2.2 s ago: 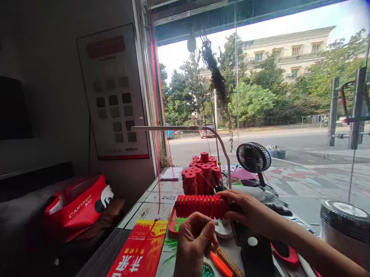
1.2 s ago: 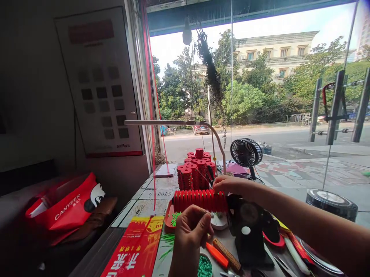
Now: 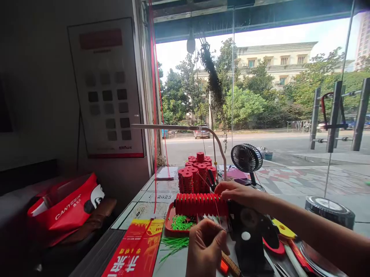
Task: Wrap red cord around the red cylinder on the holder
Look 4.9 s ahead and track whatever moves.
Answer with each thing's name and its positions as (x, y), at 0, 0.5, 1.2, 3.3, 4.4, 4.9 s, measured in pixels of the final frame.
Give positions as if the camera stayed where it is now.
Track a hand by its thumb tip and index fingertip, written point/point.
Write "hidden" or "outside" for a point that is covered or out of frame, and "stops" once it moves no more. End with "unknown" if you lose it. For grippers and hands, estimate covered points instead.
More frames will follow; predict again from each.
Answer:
thin red cord: (219, 212) (227, 216) hidden hidden hidden hidden
left hand: (227, 228)/(224, 238) (243, 233)/(236, 240) (207, 185)/(208, 190) (207, 215)/(211, 189) stops
right hand: (219, 197)/(216, 196) (225, 204)/(216, 196) (222, 204)/(216, 197) unknown

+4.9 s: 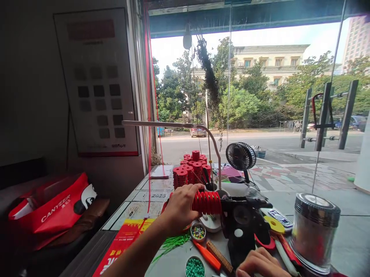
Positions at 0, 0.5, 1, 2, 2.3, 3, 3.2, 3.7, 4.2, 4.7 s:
thin red cord: hidden hidden hidden (220, 213) (222, 211) (227, 220) (219, 208) (203, 183) (203, 182) hidden
left hand: (199, 213)/(206, 188) (201, 213)/(205, 187) (202, 213)/(206, 187) (201, 213)/(206, 188) (199, 212)/(205, 189) (199, 212)/(205, 187) (202, 208)/(204, 183) (204, 198)/(212, 183) (217, 223)/(212, 186) (216, 219)/(214, 182)

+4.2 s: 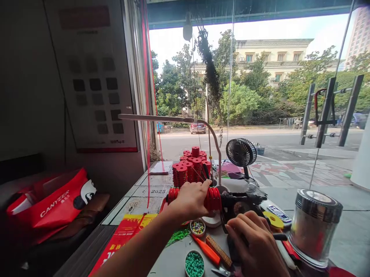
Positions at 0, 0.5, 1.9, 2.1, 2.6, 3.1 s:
thin red cord: (202, 178) hidden (219, 192) (218, 193) hidden hidden
left hand: (216, 219)/(211, 182) (216, 215)/(214, 178) (208, 213)/(212, 178) (206, 210)/(211, 178) (213, 204)/(212, 176) (211, 197)/(211, 179)
right hand: (227, 227)/(231, 236) (225, 228)/(230, 241) (224, 198)/(224, 206) (226, 200)/(226, 209) (221, 210)/(222, 218) (222, 211)/(223, 218)

